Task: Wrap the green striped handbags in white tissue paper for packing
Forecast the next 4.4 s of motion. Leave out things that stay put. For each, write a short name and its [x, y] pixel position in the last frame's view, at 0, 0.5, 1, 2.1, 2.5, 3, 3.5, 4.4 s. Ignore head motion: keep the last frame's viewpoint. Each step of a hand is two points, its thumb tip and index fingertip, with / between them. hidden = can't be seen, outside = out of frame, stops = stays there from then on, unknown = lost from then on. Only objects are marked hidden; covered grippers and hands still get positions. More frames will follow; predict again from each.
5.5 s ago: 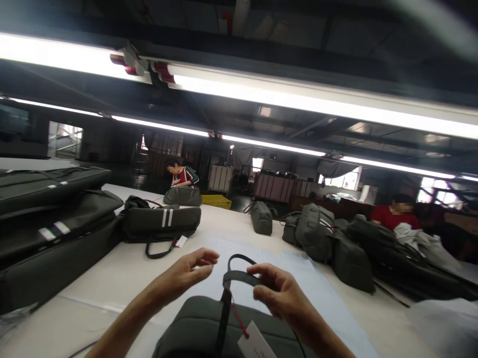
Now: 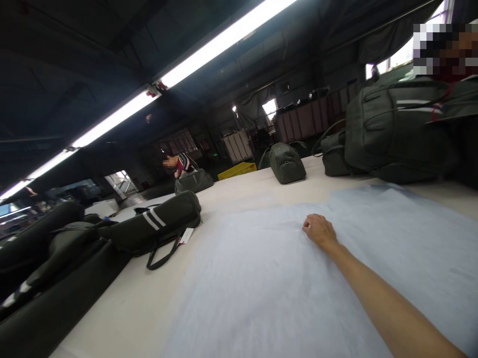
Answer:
white tissue paper sheet: [276, 298] [271, 295] outside hidden hidden hidden hidden hidden
right hand: [307, 226]/[305, 228] [305, 215]/[290, 203] [251, 356]/outside unknown

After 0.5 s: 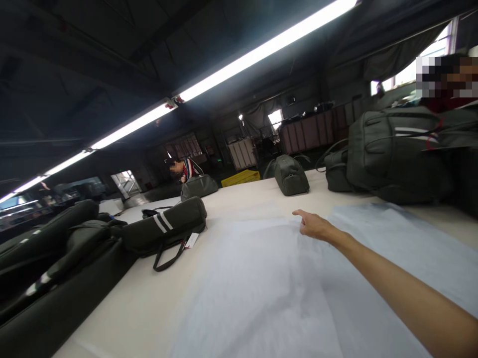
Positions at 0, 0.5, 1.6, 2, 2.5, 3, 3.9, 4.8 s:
white tissue paper sheet: [273, 303] outside hidden hidden hidden hidden hidden hidden
right hand: [307, 229]/[293, 216] [270, 327]/[276, 350] unknown

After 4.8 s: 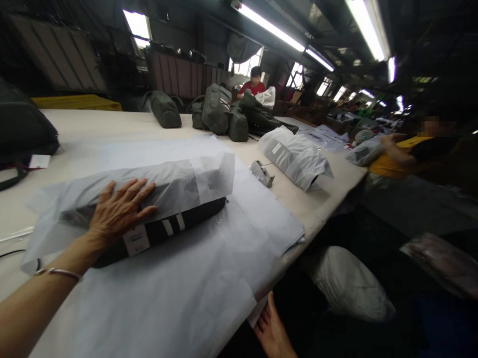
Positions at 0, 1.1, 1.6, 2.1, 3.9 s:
white tissue paper sheet: [168, 259] [175, 260] [171, 257] [159, 222] [181, 156]
left hand: [152, 205]/[153, 183] [155, 205]/[153, 184] [154, 205]/[153, 184] [153, 209]/[154, 187] [191, 153]/[186, 160]
right hand: [271, 292]/[258, 296] [255, 301]/[256, 301] unknown

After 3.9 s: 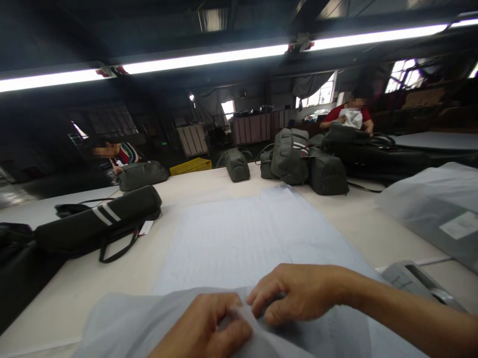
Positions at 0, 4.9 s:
white tissue paper sheet: [232, 326] [218, 329]
right hand: [275, 329]/[255, 327] [266, 320]/[253, 292]

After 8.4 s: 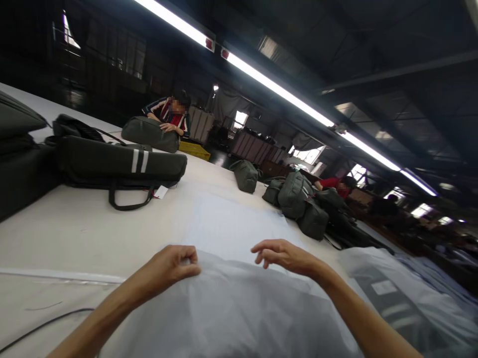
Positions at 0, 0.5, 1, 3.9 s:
green striped handbag: [243, 320] [243, 320] [243, 320] [258, 338]
white tissue paper sheet: [243, 306] [238, 308] [241, 304] [251, 320]
left hand: [199, 268]/[191, 272] [185, 267]/[177, 272] [267, 349]/[275, 327] [223, 283]/[221, 269]
right hand: [259, 259]/[249, 258] [278, 285]/[277, 280] [284, 285]/[289, 259] unknown

